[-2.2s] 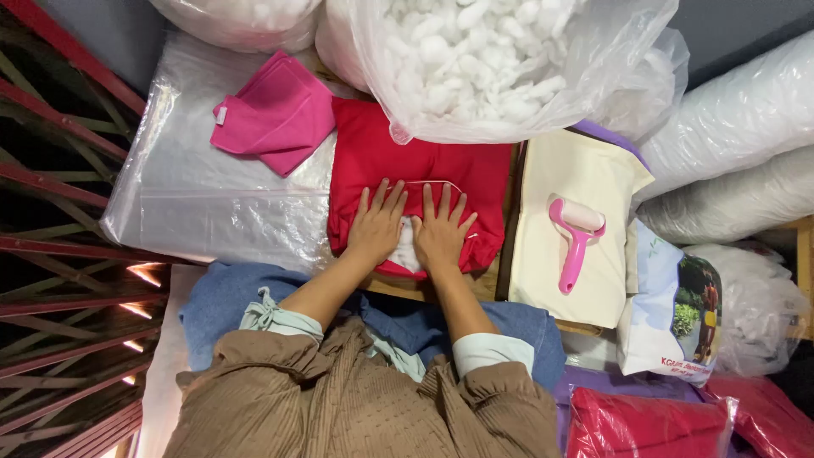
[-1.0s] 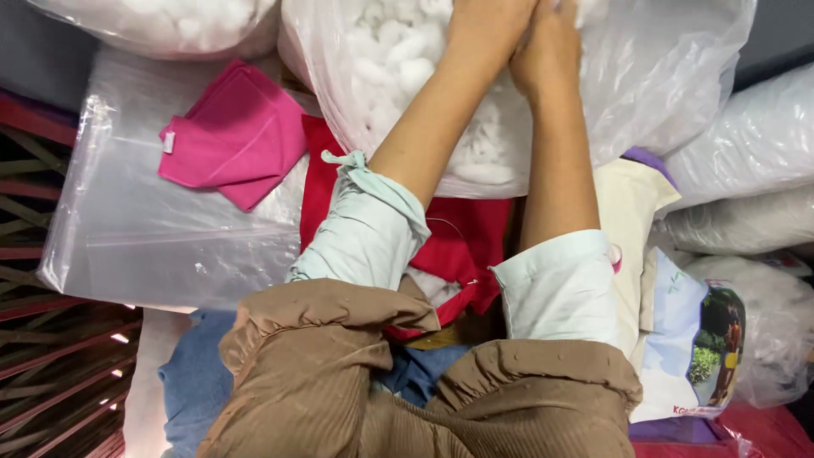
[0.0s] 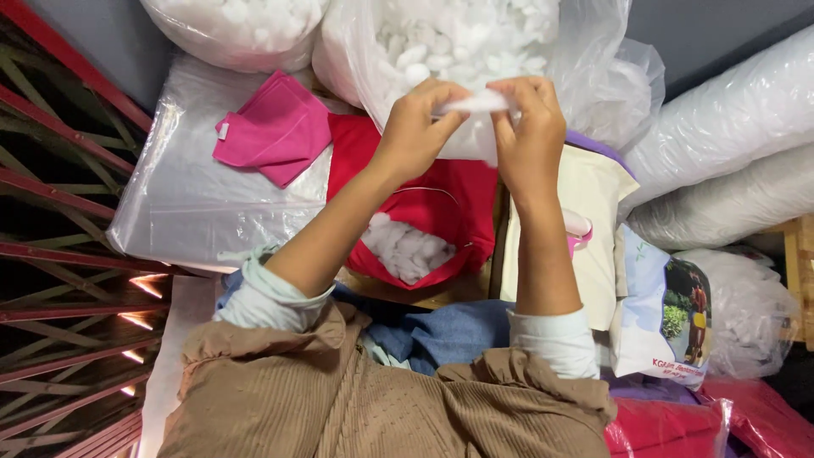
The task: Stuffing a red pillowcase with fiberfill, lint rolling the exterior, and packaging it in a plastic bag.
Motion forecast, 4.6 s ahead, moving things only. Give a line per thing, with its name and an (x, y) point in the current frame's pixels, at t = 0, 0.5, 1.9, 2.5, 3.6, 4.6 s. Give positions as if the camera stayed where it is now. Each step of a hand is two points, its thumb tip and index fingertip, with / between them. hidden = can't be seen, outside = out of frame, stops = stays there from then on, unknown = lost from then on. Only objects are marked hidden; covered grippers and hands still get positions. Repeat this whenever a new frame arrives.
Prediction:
red pillowcase: (420, 201) (420, 201) (420, 201) (420, 201) (396, 174) (394, 173)
handful of white fiberfill: (476, 103) (406, 216) (413, 231) (399, 232) (399, 232) (406, 227)
left hand: (460, 120)/(470, 107) (389, 251)/(393, 239) (385, 227)/(397, 211) (393, 249)/(394, 231) (391, 219)/(405, 194) (384, 203)/(385, 183)
right hand: (494, 111)/(489, 92) (428, 241)/(416, 231) (442, 236)/(443, 211) (412, 249)/(404, 214) (414, 238)/(410, 209) (465, 229)/(465, 214)

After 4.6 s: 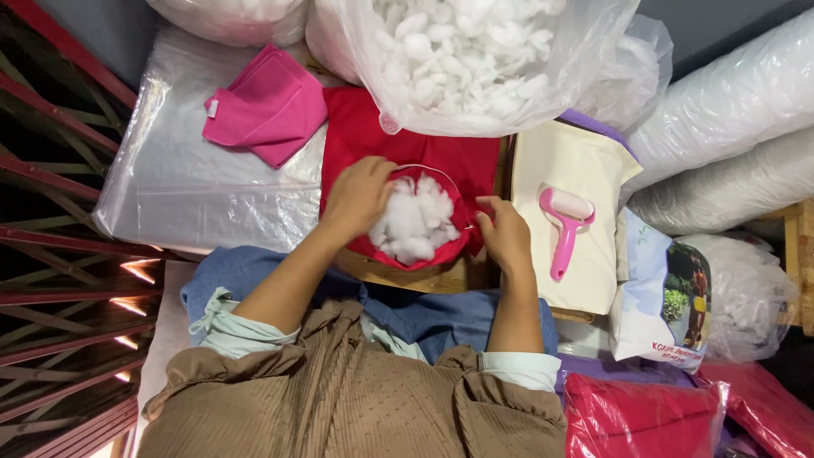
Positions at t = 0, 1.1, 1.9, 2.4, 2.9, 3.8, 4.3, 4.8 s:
red pillowcase: (410, 168) (431, 156) (414, 172) (411, 175) (410, 175) (411, 174) (410, 172) (412, 164)
handful of white fiberfill: (413, 216) (432, 177) (376, 204) (376, 204) (376, 204) (376, 204) (376, 204) hidden
left hand: (391, 191)/(393, 170) (338, 153)/(356, 149) (446, 233)/(450, 219) (441, 235)/(448, 223) (438, 235)/(443, 225) (434, 232)/(439, 230) (433, 231)/(436, 233) (399, 193)/(399, 198)
right hand: (474, 219)/(474, 204) (554, 198)/(555, 184) (467, 232)/(466, 218) (458, 238)/(460, 228) (457, 240)/(459, 229) (454, 240)/(456, 229) (455, 239)/(457, 231) (503, 225)/(508, 215)

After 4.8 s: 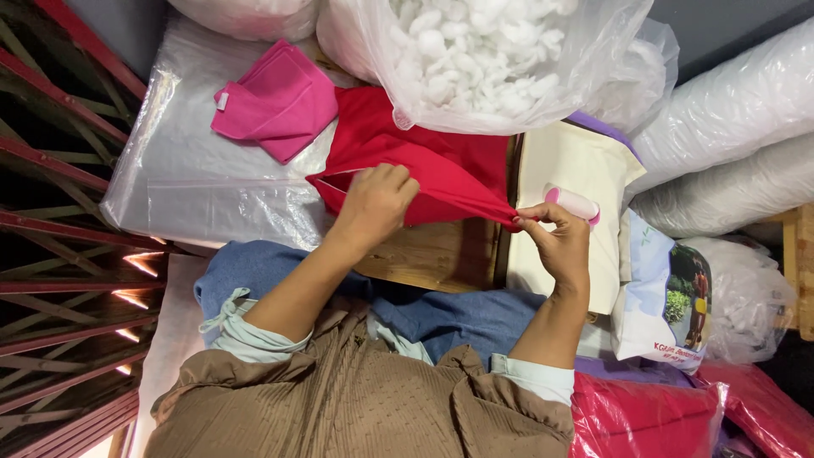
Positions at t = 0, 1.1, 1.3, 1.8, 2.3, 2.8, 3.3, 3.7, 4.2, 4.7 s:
red pillowcase: (420, 159) (417, 194) (417, 202) (411, 191) (413, 191) (414, 196) (420, 184) (449, 192) (440, 202) (395, 197)
left hand: (407, 188)/(406, 193) (384, 244)/(382, 214) (399, 255)/(399, 228) (399, 215)/(395, 190) (403, 201)/(397, 170) (405, 242)/(403, 234) (408, 280)/(408, 246) (447, 195)/(440, 188) (371, 110)/(361, 92) (387, 235)/(380, 207)
right hand: (510, 222)/(515, 212) (424, 238)/(444, 213) (416, 252)/(431, 224) (403, 215)/(405, 187) (413, 195)/(432, 170) (414, 242)/(418, 216) (434, 254)/(433, 251) (527, 217)/(521, 198) (559, 161)/(581, 145) (407, 232)/(422, 206)

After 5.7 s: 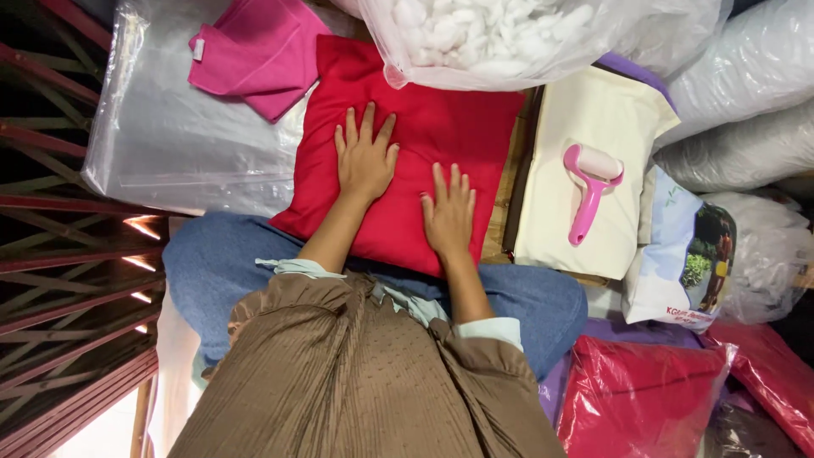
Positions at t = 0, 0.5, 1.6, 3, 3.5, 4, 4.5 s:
red pillowcase: (404, 159) (403, 167) (505, 201) (438, 177) (432, 180) (426, 170) (423, 160)
left hand: (396, 150)/(393, 122) (408, 245)/(400, 212) (404, 148)/(434, 124) (436, 161)/(435, 127) (424, 134)/(413, 100) (410, 139)/(393, 98) (420, 148)/(407, 109)
right hand: (420, 198)/(431, 168) (422, 258)/(411, 220) (617, 216)/(624, 187) (447, 157)/(465, 128) (454, 131)/(479, 111) (469, 147)/(481, 129) (453, 145)/(472, 119)

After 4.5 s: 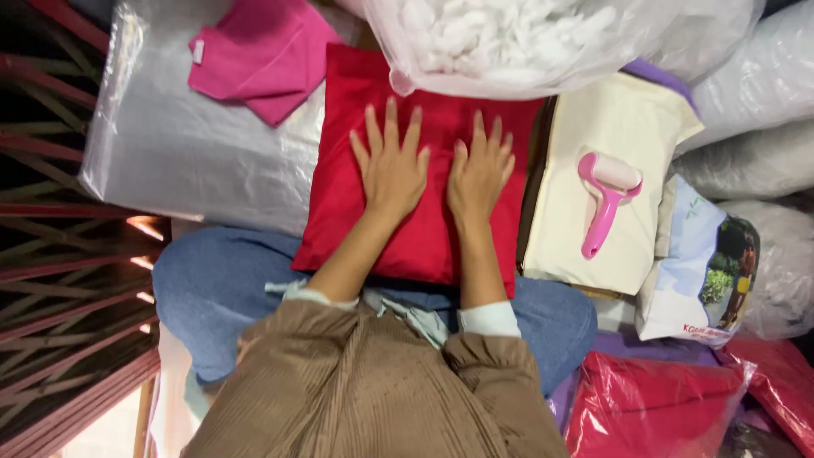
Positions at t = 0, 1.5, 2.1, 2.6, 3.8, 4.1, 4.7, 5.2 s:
pink lint roller: (608, 195) (608, 181) (615, 189) (671, 185) (527, 221) (539, 225) (491, 207) (482, 156)
left hand: (423, 156)/(408, 115) (415, 200)/(404, 167) (576, 223)/(593, 195) (595, 223)/(642, 192) (398, 166)/(386, 135) (402, 191)/(393, 154) (414, 192)/(406, 159) (418, 148)/(412, 115)
right hand: (458, 151)/(477, 124) (577, 199)/(606, 190) (588, 206)/(617, 190) (636, 201)/(645, 204) (539, 235)/(539, 216) (543, 232)/(543, 213) (510, 211)/(507, 191) (511, 165)/(507, 146)

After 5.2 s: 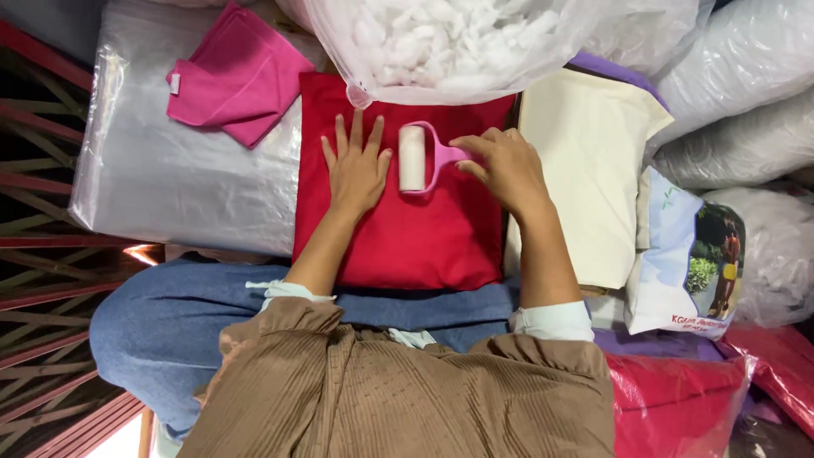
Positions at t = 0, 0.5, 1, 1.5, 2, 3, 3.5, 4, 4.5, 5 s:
pink lint roller: (435, 155) (464, 137) (523, 135) (479, 185) (447, 223) (502, 155) (521, 128) (490, 137) (430, 208) (471, 217)
left hand: (384, 154)/(376, 122) (374, 142)/(362, 112) (369, 137)/(353, 109) (393, 168)/(382, 141) (385, 193)/(375, 159) (376, 149)/(358, 111) (376, 133)/(357, 101) (381, 140)/(360, 104) (381, 186)/(368, 150) (374, 199)/(363, 166)
right hand: (471, 164)/(467, 146) (488, 149)/(488, 131) (532, 149)/(537, 130) (502, 199)/(502, 180) (481, 232)/(478, 215) (519, 171)/(520, 149) (540, 147)/(542, 124) (513, 159)/(514, 135) (468, 217)/(462, 196) (499, 227)/(493, 209)

